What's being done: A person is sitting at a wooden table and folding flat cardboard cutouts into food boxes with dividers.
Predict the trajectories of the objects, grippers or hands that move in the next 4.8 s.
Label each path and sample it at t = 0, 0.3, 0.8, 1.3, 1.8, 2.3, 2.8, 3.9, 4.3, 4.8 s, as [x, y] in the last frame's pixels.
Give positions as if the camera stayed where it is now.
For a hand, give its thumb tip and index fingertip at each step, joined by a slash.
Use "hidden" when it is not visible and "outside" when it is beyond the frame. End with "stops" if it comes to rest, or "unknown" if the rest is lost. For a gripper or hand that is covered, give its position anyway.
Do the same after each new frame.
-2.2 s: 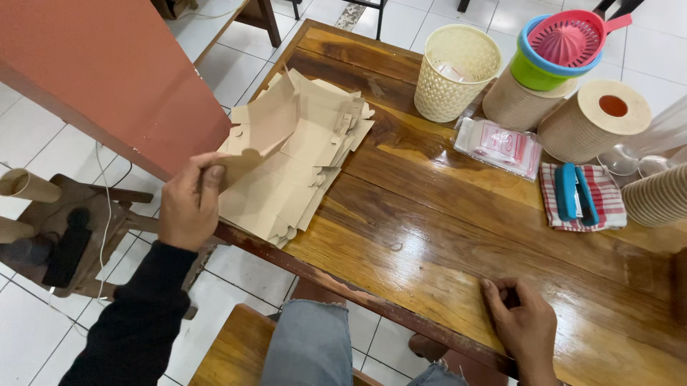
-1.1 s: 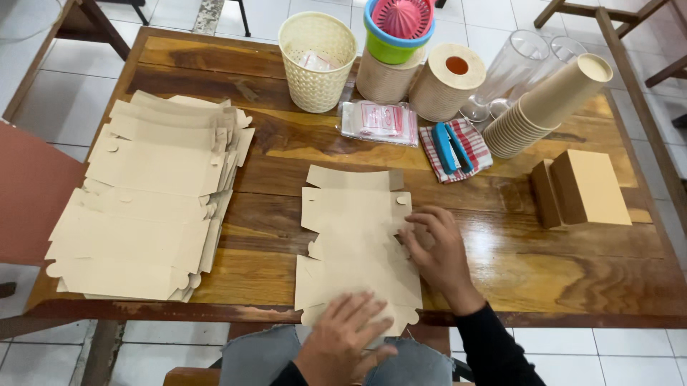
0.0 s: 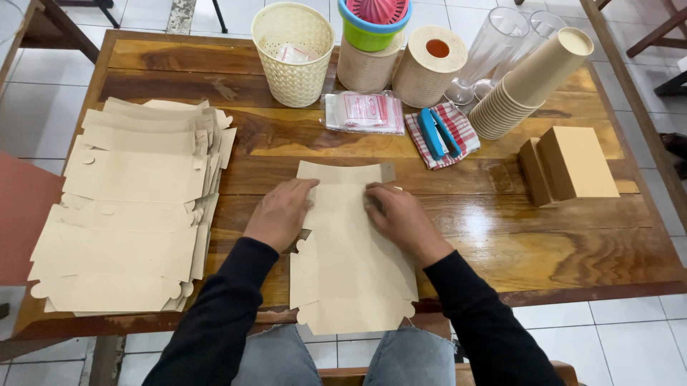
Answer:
left hand: [310, 205]/[318, 185] [307, 199]/[329, 155] [309, 204]/[320, 169] [301, 195]/[311, 195] [338, 215]/[333, 201] [343, 221]/[340, 193] [347, 219]/[333, 189] [346, 220]/[331, 189] [345, 221]/[315, 187] [347, 224]/[326, 191]
right hand: [368, 207]/[362, 195] [374, 203]/[360, 175] [378, 185]/[371, 170] [384, 196]/[384, 196] [377, 202]/[380, 199] [339, 187]/[356, 189] [357, 184]/[370, 184] [348, 181]/[365, 182] [377, 186]/[394, 186] [355, 195]/[345, 188]

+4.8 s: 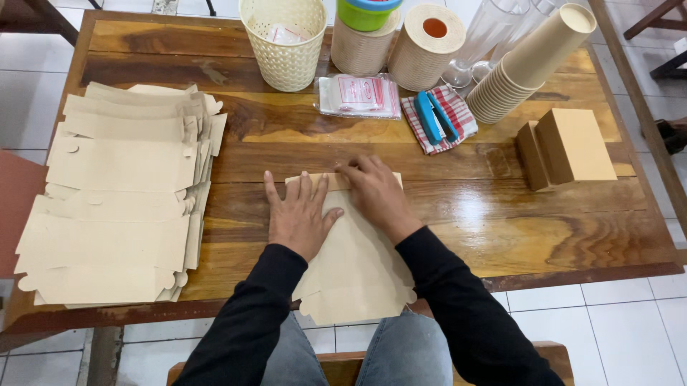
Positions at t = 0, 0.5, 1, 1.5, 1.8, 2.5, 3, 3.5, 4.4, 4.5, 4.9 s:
flat brown cardboard box cutout: [351, 242] [348, 242] [354, 243] [351, 237] [352, 230] [353, 224] [347, 231] stops
left hand: [344, 210]/[322, 177] [342, 208]/[328, 178] [344, 210]/[314, 176] [355, 278]/[346, 242] [354, 280]/[348, 241] [354, 250]/[347, 215] [288, 237]/[297, 227] [340, 231]/[337, 205] [341, 235]/[334, 194] [339, 235]/[328, 194] [342, 234]/[322, 193]
right hand: [352, 181]/[341, 174] [337, 207]/[335, 181] [356, 189]/[356, 180] [356, 170]/[362, 170] [361, 165]/[355, 156] [365, 181]/[364, 174] [364, 251]/[352, 239] [347, 267]/[351, 237] [351, 232]/[363, 198] [354, 233]/[372, 197] [356, 236]/[382, 201]

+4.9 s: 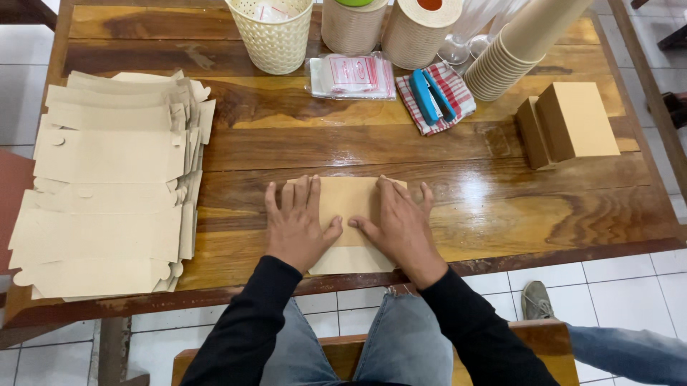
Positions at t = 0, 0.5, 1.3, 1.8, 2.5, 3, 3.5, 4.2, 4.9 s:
flat brown cardboard box cutout: [347, 221] [346, 220] [341, 220] [336, 204] [336, 176] [336, 181] [345, 215] [342, 219] [348, 217]
left hand: [338, 220]/[316, 179] [337, 223]/[326, 179] [346, 223]/[298, 170] [338, 262]/[339, 246] [333, 253]/[335, 224] [331, 243]/[335, 214] [322, 241]/[323, 216] [323, 197]/[319, 181] [332, 201]/[329, 178]
right hand: [352, 221]/[378, 185] [348, 225]/[361, 185] [363, 264]/[361, 193] [364, 208]/[369, 181] [363, 121]/[362, 97] [385, 127]/[376, 117] [403, 234]/[390, 228] [370, 275]/[380, 241] [350, 213]/[348, 191]

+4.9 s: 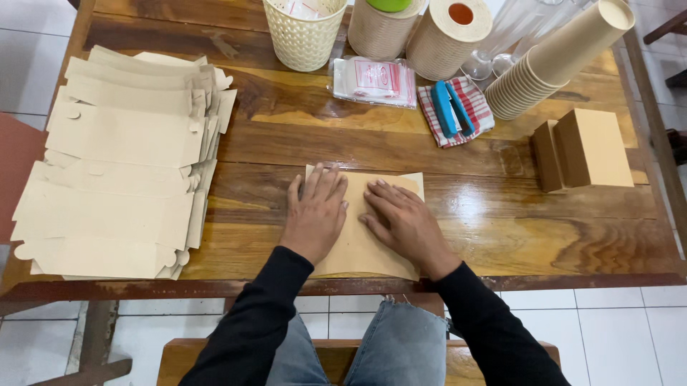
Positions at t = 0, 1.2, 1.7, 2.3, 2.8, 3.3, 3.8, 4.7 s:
flat brown cardboard box cutout: [361, 222] [362, 223] [360, 223] [362, 217] [355, 208] [352, 190] [361, 174] [371, 221]
left hand: [346, 204]/[345, 181] [350, 211]/[356, 176] [347, 204]/[330, 170] [302, 192]/[293, 151] [299, 198]/[291, 150] [300, 204]/[290, 149] [331, 221]/[307, 157] [340, 213]/[351, 202]
right hand: [363, 218]/[363, 196] [349, 216]/[365, 179] [351, 213]/[393, 174] [382, 266]/[372, 202] [378, 247]/[367, 169] [381, 210]/[361, 156] [367, 140]/[374, 113] [414, 251]/[396, 231]

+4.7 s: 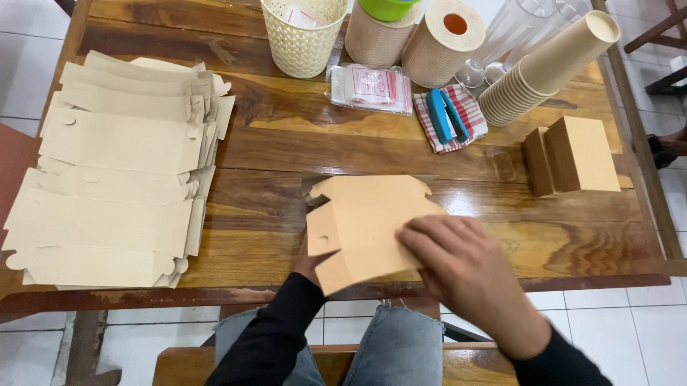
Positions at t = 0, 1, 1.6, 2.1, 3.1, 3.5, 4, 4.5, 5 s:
flat brown cardboard box cutout: [370, 225] [366, 242] [364, 247] stops
left hand: [340, 218]/[349, 207] [362, 199]/[363, 181] [361, 214]/[358, 192] [360, 214]/[358, 187] [359, 217]/[355, 184] [360, 215]/[335, 181] [359, 216]/[345, 184] [362, 219]/[332, 182] [363, 220]/[337, 184]
right hand: [414, 255]/[396, 235] [404, 305]/[384, 283] [367, 222]/[367, 198] [363, 213]/[362, 193] [365, 210]/[367, 184] [368, 211]/[395, 180] [363, 215]/[361, 179] [371, 217]/[395, 176] [378, 242]/[394, 206]

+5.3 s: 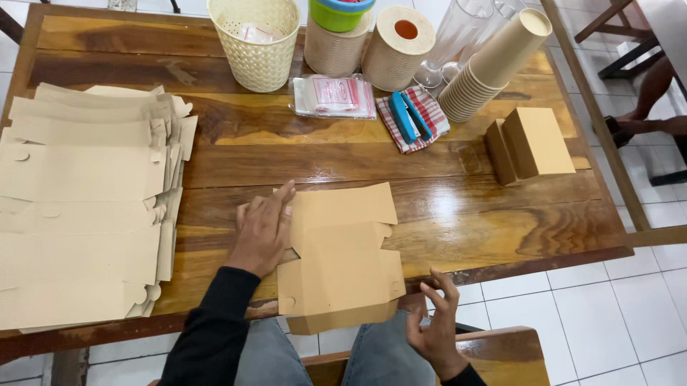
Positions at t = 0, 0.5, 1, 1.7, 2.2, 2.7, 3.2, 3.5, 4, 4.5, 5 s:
flat brown cardboard box cutout: [339, 253] [344, 267] [331, 183] [346, 221] [348, 220] [356, 224] stops
left hand: [289, 213]/[296, 186] [284, 209]/[293, 192] [284, 212]/[288, 242] [274, 203]/[255, 178] [284, 209]/[277, 192] [287, 212]/[267, 176] [292, 216]/[290, 201] [293, 220]/[293, 212] [285, 218]/[282, 210] [284, 219]/[279, 210] [284, 217]/[275, 211]
right hand: [416, 304]/[421, 284] [412, 292]/[405, 279] [371, 127]/[378, 124] [321, 170]/[324, 160] [320, 247]/[332, 203] [347, 272]/[337, 221] [315, 212]/[310, 196] [300, 196]/[299, 191] [290, 200]/[301, 203] [287, 199]/[307, 196] [289, 198]/[309, 194]

